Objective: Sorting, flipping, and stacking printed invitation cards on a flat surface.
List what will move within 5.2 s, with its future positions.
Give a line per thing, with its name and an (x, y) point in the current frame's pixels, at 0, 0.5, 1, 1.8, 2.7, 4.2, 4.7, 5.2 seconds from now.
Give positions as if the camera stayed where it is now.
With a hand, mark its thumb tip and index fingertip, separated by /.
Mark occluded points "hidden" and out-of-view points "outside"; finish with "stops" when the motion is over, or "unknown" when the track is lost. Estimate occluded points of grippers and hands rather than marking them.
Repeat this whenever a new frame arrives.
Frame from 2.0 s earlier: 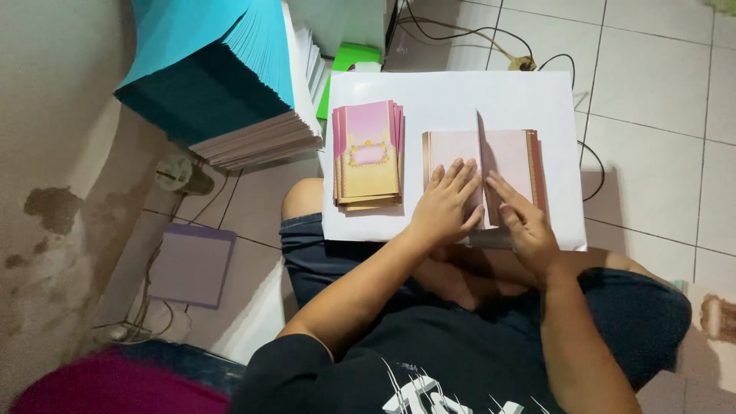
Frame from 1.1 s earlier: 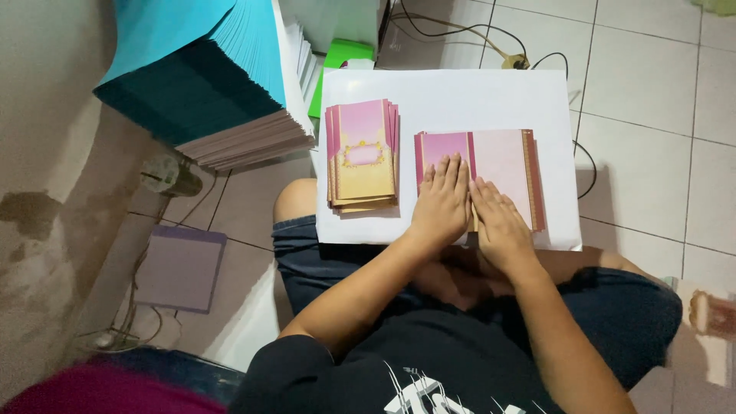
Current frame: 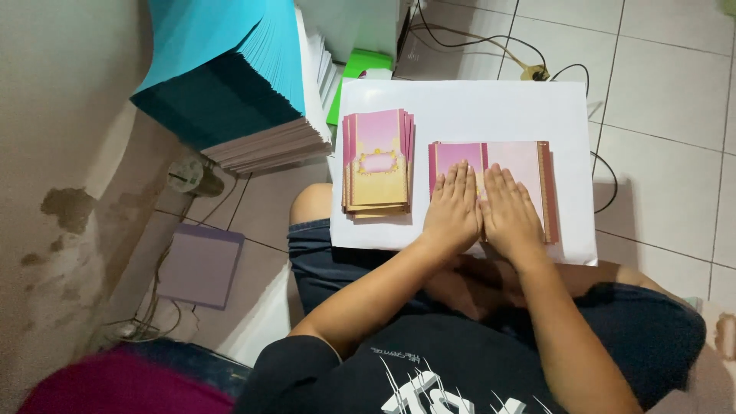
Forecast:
pink and gold invitation card: (459, 190) (451, 206) (378, 161) stops
pink and gold invitation card: hidden (492, 188) (492, 188) (494, 190) (477, 182) (459, 191) (460, 191) (441, 177)
left hand: (478, 203)/(471, 171) (460, 264)/(486, 229) (408, 212)/(417, 185) (498, 218)/(492, 181) (480, 159)/(486, 161) (477, 200)/(472, 167) (483, 208)/(482, 173) (447, 210)/(456, 194)
right hand: (483, 204)/(486, 172) (505, 210)/(507, 182) (506, 210)/(510, 182) (529, 214)/(554, 193) (489, 227)/(486, 205) (481, 186)/(480, 155) (492, 215)/(504, 187) (499, 215)/(505, 185)

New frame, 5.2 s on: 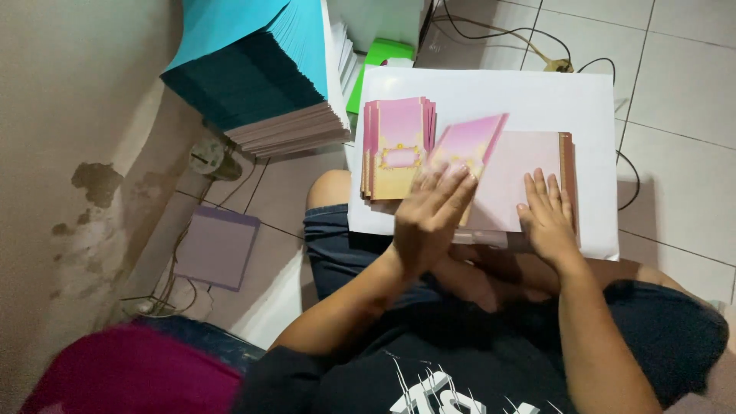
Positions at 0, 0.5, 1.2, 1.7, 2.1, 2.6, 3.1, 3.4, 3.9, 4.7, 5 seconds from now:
pink and gold invitation card: (462, 164) (400, 147) (399, 146) (399, 146) (399, 146) (399, 146) (399, 146) (399, 146) (399, 146) hidden hidden
pink and gold invitation card: (509, 181) (509, 181) (512, 178) (494, 175) (480, 177) (477, 179) (478, 180) (479, 180) (470, 194) (396, 146) (396, 146)
left hand: (469, 196)/(480, 179) (454, 195)/(439, 155) (512, 213)/(515, 178) (474, 180)/(488, 157) (495, 189)/(492, 159) (490, 192)/(488, 160) (489, 192)/(489, 160) (494, 198)/(496, 168) (495, 249)/(490, 189) (513, 211)/(516, 179) (512, 214)/(516, 179)
right hand: (518, 207)/(525, 177) (505, 212)/(525, 177) (553, 200)/(580, 184) (503, 217)/(503, 187) (508, 223)/(503, 189) (497, 187)/(503, 153) (496, 164)/(507, 133) (515, 210)/(520, 181) (526, 205)/(538, 179) (530, 209)/(580, 172) (606, 178)/(543, 167)

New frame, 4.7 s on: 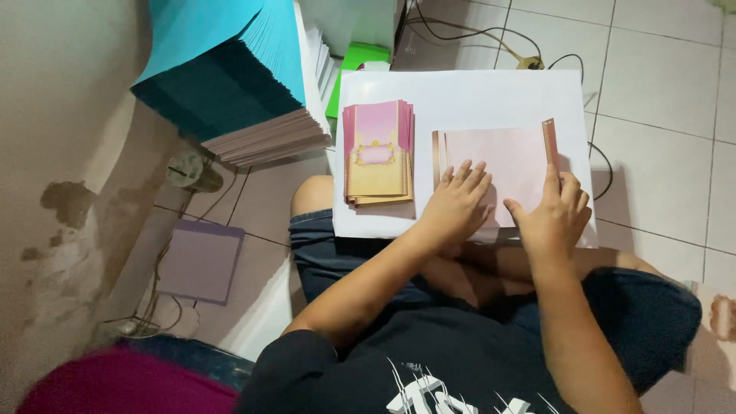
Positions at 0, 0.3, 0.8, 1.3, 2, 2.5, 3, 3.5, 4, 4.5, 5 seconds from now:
pink and gold invitation card: (498, 176) (490, 176) (486, 176) (464, 181) (460, 178) (461, 179) (458, 188) (368, 138) (369, 148) stops
pink and gold invitation card: hidden hidden hidden hidden hidden hidden (491, 174) (491, 174) (491, 174) (493, 174) (464, 174)
left hand: (492, 208)/(492, 177) (491, 211)/(492, 177) (454, 168)/(454, 144) (472, 194)/(481, 170) (472, 190)/(472, 161) (473, 191)/(473, 162) (477, 257)/(485, 199) (388, 176)/(397, 153) (479, 196)/(487, 166) (493, 206)/(486, 170) (453, 170)/(440, 133)
right hand: (508, 205)/(552, 167) (575, 173)/(517, 165) (487, 217)/(497, 197) (469, 239)/(481, 189) (477, 174)/(483, 142) (478, 164)/(483, 134) (503, 183)/(506, 156) (504, 185)/(507, 159) (504, 185)/(508, 157) (526, 192)/(554, 174) (482, 214)/(474, 184)

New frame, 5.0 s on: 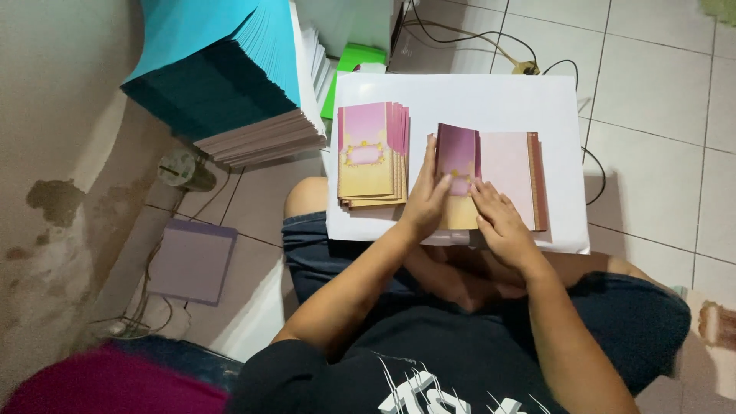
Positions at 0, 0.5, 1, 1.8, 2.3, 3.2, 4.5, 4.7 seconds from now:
pink and gold invitation card: (459, 178) (450, 178) (450, 176) (450, 196) (366, 140) (365, 151) stops
pink and gold invitation card: hidden hidden hidden (485, 178) (485, 178) (483, 179) (451, 180) (451, 181)
left hand: (448, 174)/(435, 137) (463, 190)/(466, 162) (461, 189)/(461, 159) (478, 265)/(475, 206) (383, 177)/(392, 155) (481, 209)/(487, 176) (464, 187)/(464, 158) (464, 190)/(463, 158)
right hand: (477, 218)/(469, 187) (473, 182)/(472, 151) (473, 209)/(476, 177) (507, 193)/(528, 159) (481, 201)/(486, 175) (521, 201)/(546, 187) (477, 203)/(475, 172) (471, 168)/(469, 138)

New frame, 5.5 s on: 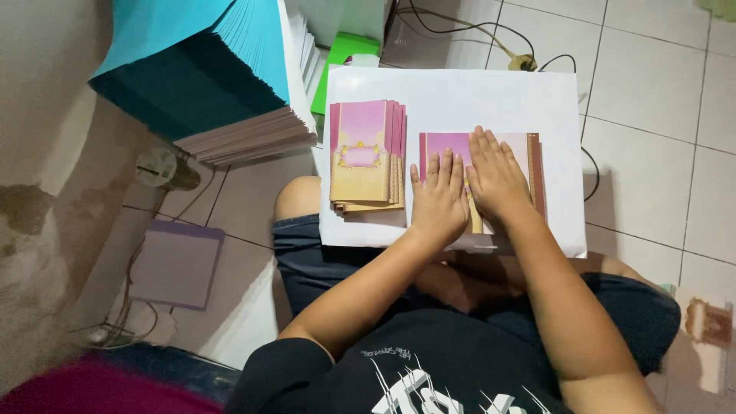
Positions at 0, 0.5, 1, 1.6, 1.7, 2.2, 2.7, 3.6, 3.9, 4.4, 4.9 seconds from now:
pink and gold invitation card: (450, 183) (450, 183) (444, 209) (363, 154) (366, 154) hidden hidden hidden hidden hidden hidden
stack of folded invitation cards: (367, 159) (367, 159) (367, 159) (367, 159) (367, 159) (356, 151) (339, 158) (493, 176) (501, 165) (483, 197) (485, 204)
left hand: (463, 190)/(459, 159) (484, 163)/(489, 133) (450, 250)/(472, 226) (398, 199)/(382, 158) (359, 174)/(342, 148) (332, 142)/(343, 149) (327, 172)/(315, 167) (463, 188)/(454, 137) (471, 189)/(456, 146) (455, 180)/(445, 138) (460, 210)/(437, 182)
right hand: (467, 169)/(470, 136) (480, 216)/(483, 179) (488, 206)/(480, 179) (476, 212)/(479, 181) (468, 203)/(470, 183) (377, 144)/(384, 140) (357, 164)/(369, 149) (509, 189)/(491, 164) (476, 210)/(466, 150) (500, 190)/(524, 165) (512, 187)/(533, 160)

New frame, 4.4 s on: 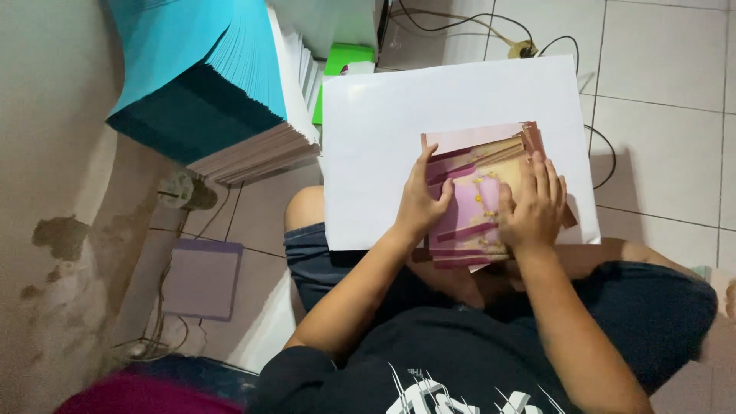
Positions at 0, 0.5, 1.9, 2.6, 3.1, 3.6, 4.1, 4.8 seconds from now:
stack of folded invitation cards: (481, 195) (484, 202) (503, 183) (506, 168) (505, 169) (505, 173) (503, 166) (503, 175)
left hand: (450, 181)/(436, 141) (458, 210)/(434, 183) (466, 207)/(453, 160) (463, 182)/(457, 149) (449, 186)/(434, 129) (455, 179)/(453, 160) (462, 175)/(455, 157) (468, 175)/(466, 160)
right hand: (499, 187)/(522, 159) (511, 182)/(529, 153) (527, 210)/(557, 170) (543, 195)/(536, 153) (567, 197)/(573, 150) (550, 202)/(555, 160) (487, 171)/(486, 153) (547, 188)/(541, 167)

